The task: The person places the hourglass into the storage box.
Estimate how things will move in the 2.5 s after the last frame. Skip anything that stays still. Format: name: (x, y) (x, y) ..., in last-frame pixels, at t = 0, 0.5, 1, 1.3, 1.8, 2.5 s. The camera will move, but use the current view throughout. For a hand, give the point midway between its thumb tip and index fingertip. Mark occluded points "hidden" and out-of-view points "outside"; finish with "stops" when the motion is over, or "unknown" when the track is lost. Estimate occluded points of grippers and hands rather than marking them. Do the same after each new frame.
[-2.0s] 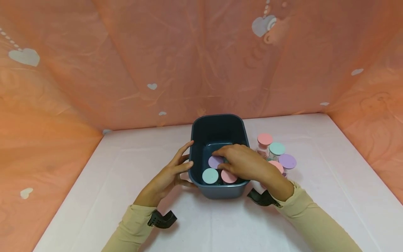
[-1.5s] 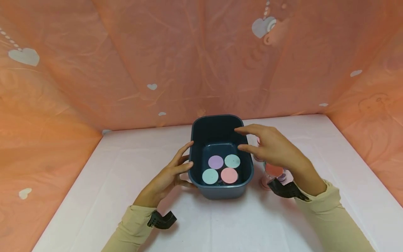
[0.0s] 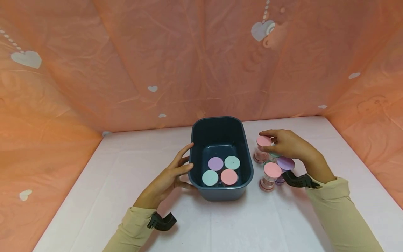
pink hourglass: (262, 148) (262, 146) (264, 139) (265, 135) (268, 131) (276, 135)
right hand: (258, 142) (257, 141) (260, 133) (261, 128) (265, 123) (272, 127)

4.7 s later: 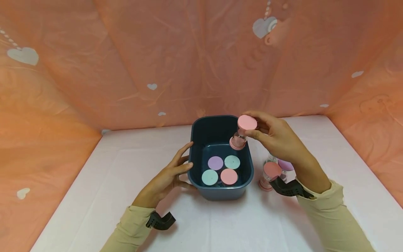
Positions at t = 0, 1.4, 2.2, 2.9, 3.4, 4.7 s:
pink hourglass: (242, 132) (227, 150) stops
mint green hourglass: (272, 157) (272, 157) (272, 157) (273, 152) (270, 149) (270, 145)
right hand: (240, 125) (226, 150) (265, 147) (267, 149) (265, 144) (268, 140)

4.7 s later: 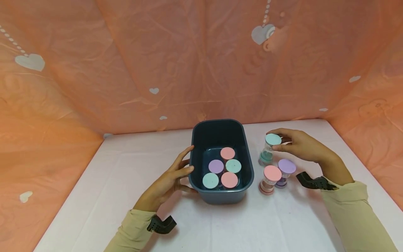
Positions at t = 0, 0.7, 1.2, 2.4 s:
mint green hourglass: (269, 148) (270, 143) (270, 139) (246, 135)
right hand: (268, 143) (268, 138) (270, 132) (246, 128)

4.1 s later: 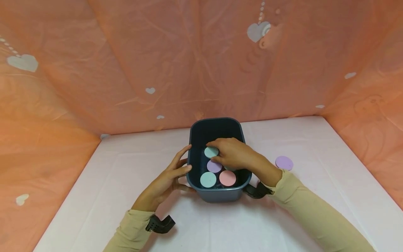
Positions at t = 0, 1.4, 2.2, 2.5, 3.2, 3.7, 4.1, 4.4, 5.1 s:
purple hourglass: (284, 165) (284, 165) (281, 168) (277, 159) (272, 152) (271, 151) (269, 149) (267, 141) (253, 124)
right hand: (206, 153) (259, 156) (276, 165) (272, 159) (269, 148) (268, 147) (266, 144) (265, 135) (252, 116)

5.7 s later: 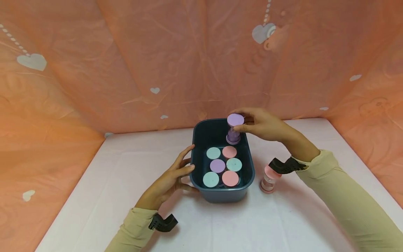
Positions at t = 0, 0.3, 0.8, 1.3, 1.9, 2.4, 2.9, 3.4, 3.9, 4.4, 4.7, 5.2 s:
purple hourglass: (234, 129) (230, 132) (228, 138) stops
pink hourglass: (269, 179) (269, 179) (269, 179) (269, 179) (269, 179) (269, 179) (269, 179) (268, 175) (266, 161) (264, 154) stops
right hand: (229, 123) (224, 130) (223, 138) (224, 141) (231, 138) (255, 155) (267, 174) (266, 172) (263, 155) (260, 149) stops

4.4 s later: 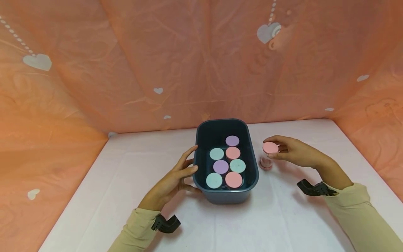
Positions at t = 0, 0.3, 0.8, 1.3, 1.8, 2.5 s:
pink hourglass: (268, 155) (267, 154) (267, 154) (268, 146) (267, 140) (255, 121)
right hand: (264, 150) (263, 150) (263, 148) (266, 139) (265, 131) (254, 111)

